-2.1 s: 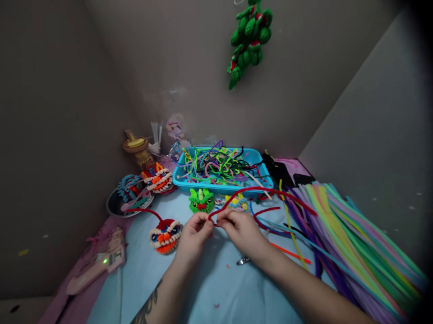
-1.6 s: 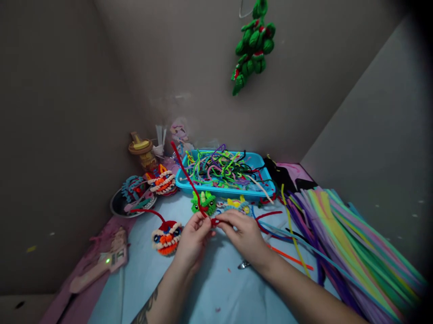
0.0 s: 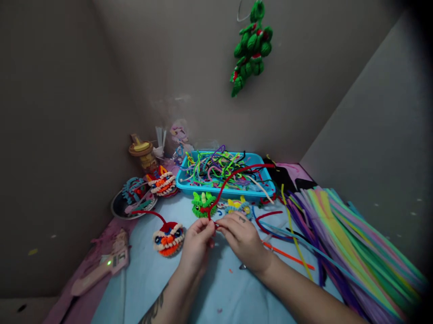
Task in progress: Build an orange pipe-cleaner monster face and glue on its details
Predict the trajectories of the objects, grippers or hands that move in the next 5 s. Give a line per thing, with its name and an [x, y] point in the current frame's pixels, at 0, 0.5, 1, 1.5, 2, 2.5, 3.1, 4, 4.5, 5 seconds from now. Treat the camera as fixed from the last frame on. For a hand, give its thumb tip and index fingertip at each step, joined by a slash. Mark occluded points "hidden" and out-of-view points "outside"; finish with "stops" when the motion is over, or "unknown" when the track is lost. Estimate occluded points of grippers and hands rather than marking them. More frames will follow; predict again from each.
dark red pipe cleaner: [225, 184] [222, 182] [223, 181] [227, 182] [212, 182] [204, 186] [193, 187] [197, 189] [209, 185] [238, 191]
left hand: [216, 222]/[213, 228] [217, 223]/[216, 219] [218, 223]/[218, 225] [215, 221]/[213, 224] [212, 219]/[210, 226] [215, 220]/[212, 228] [215, 223]/[215, 223] [215, 220]/[213, 224] [223, 228]/[218, 240] [230, 239]/[225, 249]

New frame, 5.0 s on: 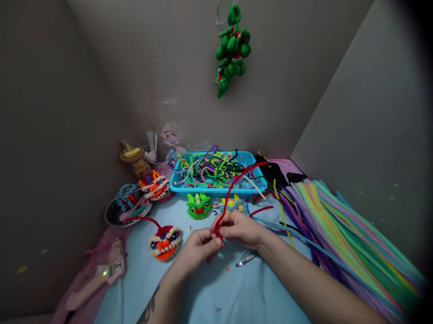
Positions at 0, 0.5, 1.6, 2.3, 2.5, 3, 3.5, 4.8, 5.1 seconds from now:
dark red pipe cleaner: [229, 190] [249, 211] [237, 191] [209, 185] [223, 186] [223, 187] [224, 187] [240, 194] [243, 201]
left hand: [224, 239]/[220, 249] [216, 230]/[212, 221] [216, 227]/[216, 230] [216, 227]/[216, 228] [215, 227]/[214, 226] [212, 223]/[212, 230] [214, 225]/[214, 232] [214, 227]/[214, 234] [211, 225]/[211, 232]
right hand: [218, 232]/[213, 231] [216, 220]/[216, 219] [216, 222]/[215, 224] [218, 216]/[222, 223] [218, 216]/[222, 224] [217, 214]/[217, 218] [219, 216]/[221, 224] [222, 216]/[221, 223] [219, 222]/[218, 219]

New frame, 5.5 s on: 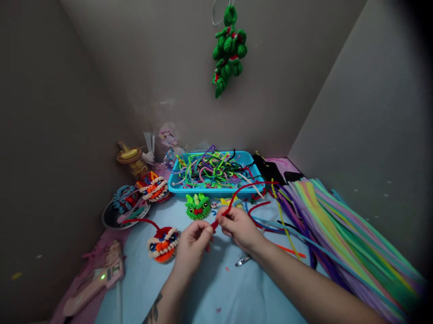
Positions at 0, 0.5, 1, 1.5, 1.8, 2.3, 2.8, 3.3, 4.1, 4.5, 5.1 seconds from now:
dark red pipe cleaner: [234, 194] [234, 195] [235, 192] [235, 195] [228, 193] [232, 196] [214, 228] [217, 236] outside outside outside
left hand: [212, 227]/[211, 234] [210, 228]/[211, 235] [211, 230]/[211, 219] [212, 233]/[215, 223] [214, 231]/[217, 231] [214, 229]/[213, 235] [210, 232]/[214, 233] [209, 245]/[216, 242] outside outside outside
right hand: [217, 218]/[219, 219] [217, 218]/[220, 221] [218, 214]/[222, 220] [215, 217]/[217, 223] [216, 224]/[218, 228] [216, 218]/[218, 219] [217, 225]/[213, 226] [216, 239]/[214, 242] outside outside outside

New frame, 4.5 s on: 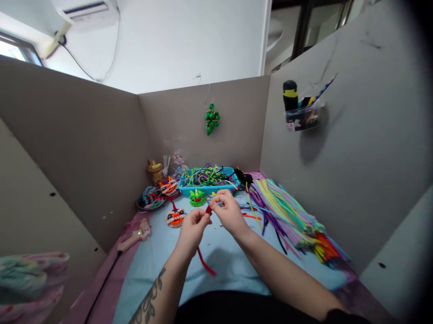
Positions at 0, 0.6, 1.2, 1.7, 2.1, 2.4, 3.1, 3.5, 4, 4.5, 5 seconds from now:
dark red pipe cleaner: [208, 212] [210, 213] [210, 218] [214, 224] [216, 224] [213, 224] [212, 223] [214, 225] [214, 224] [211, 221] [213, 219]
left hand: [211, 213]/[210, 219] [210, 215]/[211, 218] [211, 222]/[211, 226] [214, 227]/[214, 231] [216, 227]/[217, 232] [213, 226]/[214, 232] [212, 226]/[211, 231] [213, 228]/[213, 233] [212, 227]/[212, 232] [211, 224]/[212, 228] [209, 229]/[209, 233]
right hand: [211, 201]/[211, 206] [213, 205]/[212, 210] [213, 213]/[212, 217] [217, 219]/[215, 220] [219, 218]/[218, 221] [217, 219]/[216, 220] [216, 220]/[214, 215] [216, 220]/[216, 222] [215, 219]/[218, 223] [210, 224]/[211, 226] [214, 221]/[216, 226]

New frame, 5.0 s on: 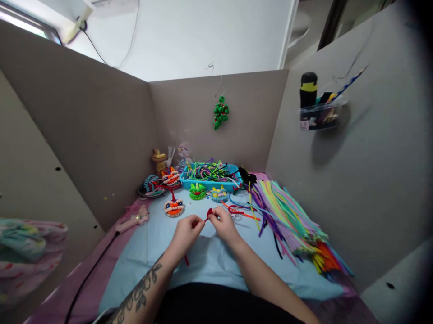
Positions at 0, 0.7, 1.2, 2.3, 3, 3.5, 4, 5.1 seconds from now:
dark red pipe cleaner: [209, 213] [204, 223] [202, 223] [204, 215] stops
left hand: [204, 223]/[203, 227] [201, 227]/[202, 228] [200, 221]/[201, 225] [202, 218]/[200, 222] [199, 218]/[201, 214] [199, 219]/[202, 219] [196, 219]/[199, 219] [195, 218]/[199, 218]
right hand: [209, 215]/[211, 220] [206, 225]/[206, 227] [206, 223]/[204, 224] [207, 214]/[210, 220] stops

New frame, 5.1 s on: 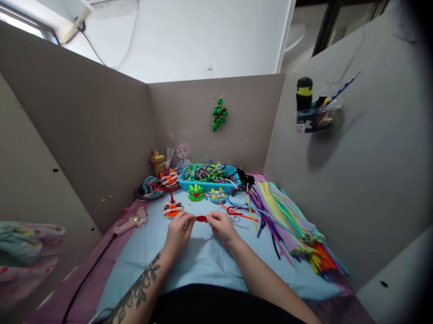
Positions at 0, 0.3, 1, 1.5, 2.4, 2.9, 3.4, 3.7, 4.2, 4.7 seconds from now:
dark red pipe cleaner: [202, 219] [203, 220] [201, 222] [199, 218] [207, 214] [198, 227] [198, 235] [196, 225] [198, 221] [199, 224]
left hand: [194, 219]/[198, 220] [196, 220]/[200, 221] [196, 221]/[199, 223] [193, 216]/[193, 219] [200, 224]/[204, 221] [193, 230]/[193, 231] [195, 233]/[197, 235] [193, 224]/[195, 225] [196, 224]/[197, 222] [196, 226]/[196, 228]
right hand: [205, 217]/[206, 222] [206, 219]/[208, 224] [203, 219]/[204, 225] [203, 221]/[202, 218] [204, 215]/[209, 222] [201, 230]/[200, 235] [201, 238]/[198, 241] [200, 231]/[198, 233] [203, 220]/[203, 225] [205, 222]/[204, 228]

